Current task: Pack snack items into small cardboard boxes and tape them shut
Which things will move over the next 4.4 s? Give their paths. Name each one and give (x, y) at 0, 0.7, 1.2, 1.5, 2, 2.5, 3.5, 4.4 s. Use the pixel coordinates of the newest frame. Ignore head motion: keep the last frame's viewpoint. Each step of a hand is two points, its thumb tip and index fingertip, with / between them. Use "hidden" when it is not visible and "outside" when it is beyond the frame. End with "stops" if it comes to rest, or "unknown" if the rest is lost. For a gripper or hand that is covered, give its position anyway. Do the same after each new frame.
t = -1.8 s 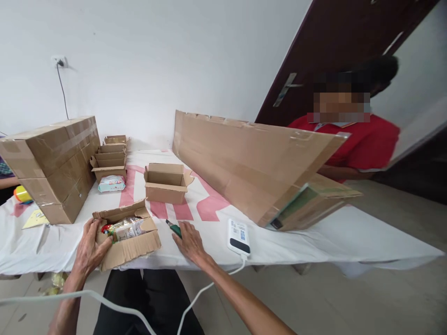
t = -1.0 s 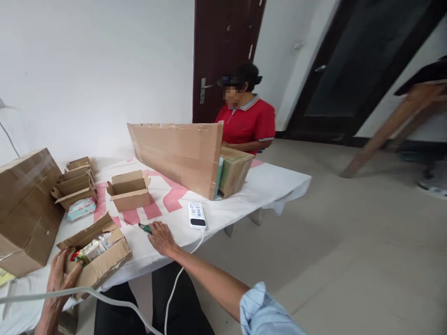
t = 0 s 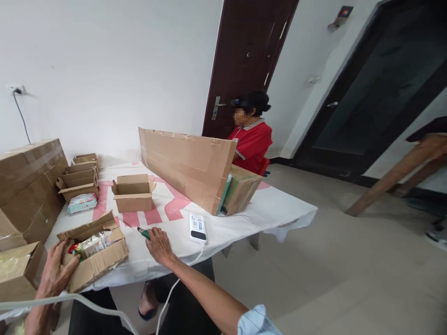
open cardboard box with torn flaps: (94, 251) (93, 251) (93, 251) (101, 245) (105, 255) (104, 258) (106, 250) (110, 253)
left hand: (76, 253)/(70, 241) (76, 252)/(71, 240) (78, 253)/(72, 241) (87, 249)/(81, 239) (76, 248)/(76, 237) (64, 266)/(70, 263) (92, 258)/(85, 231) (92, 267)/(85, 234)
right hand: (148, 240)/(148, 234) (148, 240)/(148, 234) (148, 239)/(148, 232) (149, 234)/(147, 228) (121, 235)/(116, 223) (122, 251)/(115, 234) (122, 247)/(118, 227) (138, 228)/(131, 218)

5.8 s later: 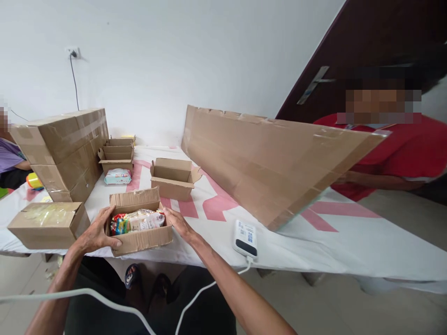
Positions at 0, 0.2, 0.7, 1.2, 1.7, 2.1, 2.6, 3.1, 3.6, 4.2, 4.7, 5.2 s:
red and clear snack bag: (138, 221) (138, 221) (138, 221) (138, 221) (132, 228) (126, 203) (131, 189) (132, 211) (136, 208) (137, 209) (118, 182) (129, 186)
left hand: (122, 242)/(118, 204) (122, 246)/(116, 204) (124, 256)/(113, 210) (124, 252)/(117, 209) (123, 250)/(116, 209) (123, 243)/(117, 208) (116, 226)/(108, 204) (111, 213)/(121, 202) (123, 214)/(118, 202) (119, 203)/(104, 182) (106, 181)/(107, 189) (118, 186)/(119, 187)
right hand: (163, 206)/(153, 211) (162, 206)/(150, 204) (165, 215)/(156, 206) (158, 216)/(153, 209) (146, 225)/(146, 221) (153, 192)/(164, 198) (158, 180)/(166, 190) (155, 194)/(150, 184) (161, 191)/(161, 173) (151, 191)/(154, 199) (147, 165)/(149, 151) (147, 188)/(142, 184)

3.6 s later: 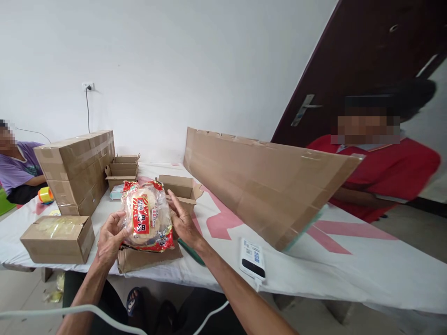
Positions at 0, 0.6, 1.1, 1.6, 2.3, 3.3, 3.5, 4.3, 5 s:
red and clear snack bag: (147, 216) (148, 212) (131, 195) (139, 198) (143, 200) (144, 198) (145, 198) (122, 150) (131, 185)
left hand: (131, 226)/(125, 215) (128, 215)/(116, 195) (117, 195)/(117, 203) (126, 199)/(127, 201) (128, 199)/(131, 205) (132, 203)/(134, 208) (132, 202)/(133, 205) (109, 153)/(104, 158) (120, 184)/(113, 188)
right hand: (166, 206)/(166, 189) (156, 204)/(160, 213) (154, 181)/(155, 169) (153, 203)/(148, 199) (156, 202)/(152, 207) (158, 199)/(154, 205) (158, 198)/(153, 205) (185, 229)/(184, 235) (194, 226)/(196, 220)

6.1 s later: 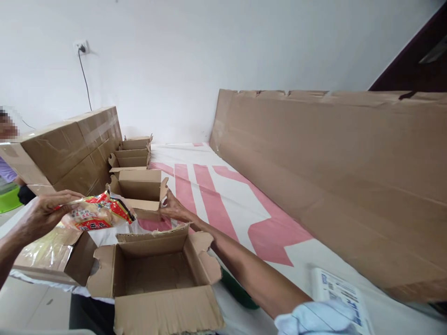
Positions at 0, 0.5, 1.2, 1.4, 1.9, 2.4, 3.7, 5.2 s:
red and clear snack bag: (98, 213) (112, 212) (125, 211) (124, 207) (122, 204) (125, 201) (130, 184) (126, 188)
small open cardboard box: (153, 174) (126, 161) stops

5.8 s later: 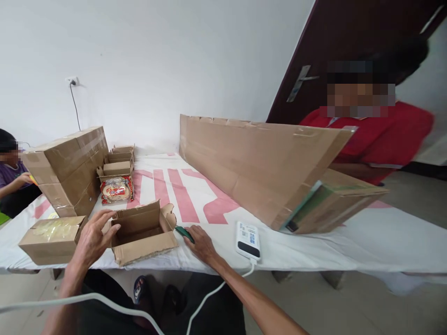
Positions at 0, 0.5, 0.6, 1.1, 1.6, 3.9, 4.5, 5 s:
left hand: (117, 224)/(117, 214) (125, 240)/(118, 220) (126, 240)/(118, 220) (126, 239)/(118, 219) (128, 243)/(120, 223) (132, 253)/(125, 236) (129, 258)/(125, 240) (126, 255)/(125, 241)

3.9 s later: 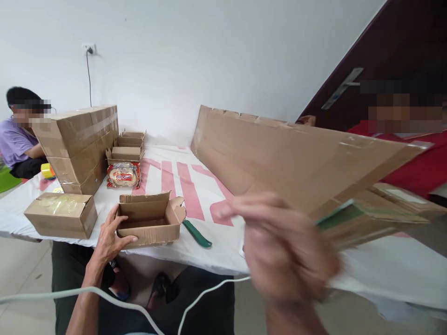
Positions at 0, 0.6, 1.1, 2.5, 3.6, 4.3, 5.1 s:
left hand: (135, 236)/(128, 219) (131, 240)/(128, 223) (128, 237)/(128, 224) (127, 238)/(128, 234) (152, 190)/(149, 189) (149, 192)/(142, 196) (137, 193)/(131, 196)

